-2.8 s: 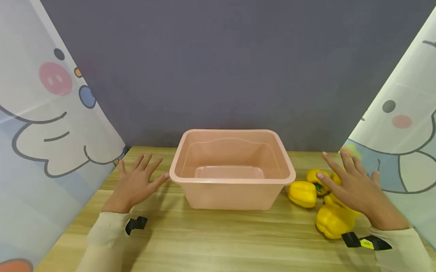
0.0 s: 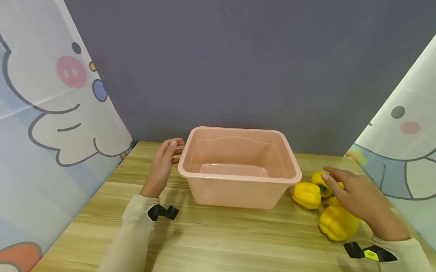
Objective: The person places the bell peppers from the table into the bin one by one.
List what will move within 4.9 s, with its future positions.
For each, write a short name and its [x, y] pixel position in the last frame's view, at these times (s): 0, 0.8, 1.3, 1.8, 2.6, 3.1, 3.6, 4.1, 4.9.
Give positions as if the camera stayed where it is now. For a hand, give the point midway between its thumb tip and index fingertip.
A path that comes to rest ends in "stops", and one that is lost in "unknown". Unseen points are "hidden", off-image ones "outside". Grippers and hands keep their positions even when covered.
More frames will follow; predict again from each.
yellow bell pepper: [337, 202] [337, 202] [337, 202] [337, 202] [337, 202] [337, 202] [350, 202] [351, 203] [357, 204]
left hand: [175, 142] [180, 144] [185, 150] [185, 151] stops
right hand: [329, 175] [337, 184] [346, 192] [351, 196] [361, 202] [358, 205] [361, 205] [361, 208] [368, 204]

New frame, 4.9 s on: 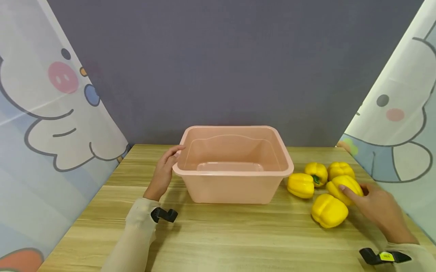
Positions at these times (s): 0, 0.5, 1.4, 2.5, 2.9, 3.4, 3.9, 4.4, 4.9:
yellow bell pepper: [345, 189] [346, 185] [344, 181] [329, 162] [320, 157] [312, 152] [306, 148] [299, 142] [292, 139]
right hand: [358, 190] [362, 187] [360, 185] [344, 162] [334, 159] [326, 152] [320, 146] [311, 138] [302, 134]

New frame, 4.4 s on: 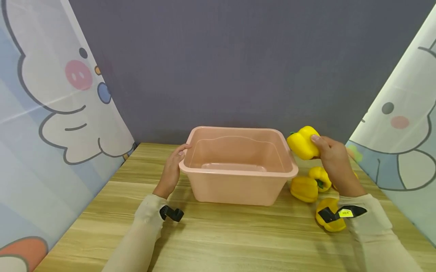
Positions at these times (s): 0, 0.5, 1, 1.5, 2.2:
yellow bell pepper: [304, 143] [298, 140] [296, 139] [288, 139] [279, 141]
right hand: [316, 141] [307, 136] [305, 134] [296, 135] [284, 137]

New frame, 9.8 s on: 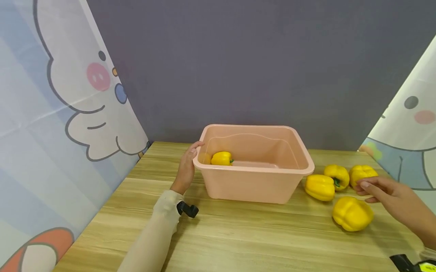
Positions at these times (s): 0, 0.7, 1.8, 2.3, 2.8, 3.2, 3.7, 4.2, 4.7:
yellow bell pepper: [352, 214] [352, 214] [352, 214] [350, 215] [347, 216] [346, 213] [347, 207] [349, 203] [351, 204]
right hand: [366, 187] [368, 196] [366, 208] [361, 217] [357, 219] [354, 213] [357, 200] stops

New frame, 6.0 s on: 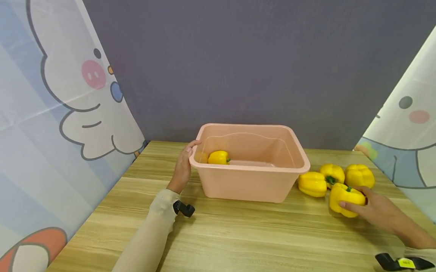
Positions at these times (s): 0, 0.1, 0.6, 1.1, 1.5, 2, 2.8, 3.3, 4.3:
yellow bell pepper: [347, 200] [347, 199] [349, 195] [348, 193] [348, 190] [347, 189] [344, 171] [333, 156] [316, 140]
right hand: [357, 197] [358, 196] [360, 192] [359, 191] [359, 190] [357, 189] [354, 172] [343, 158] [322, 138]

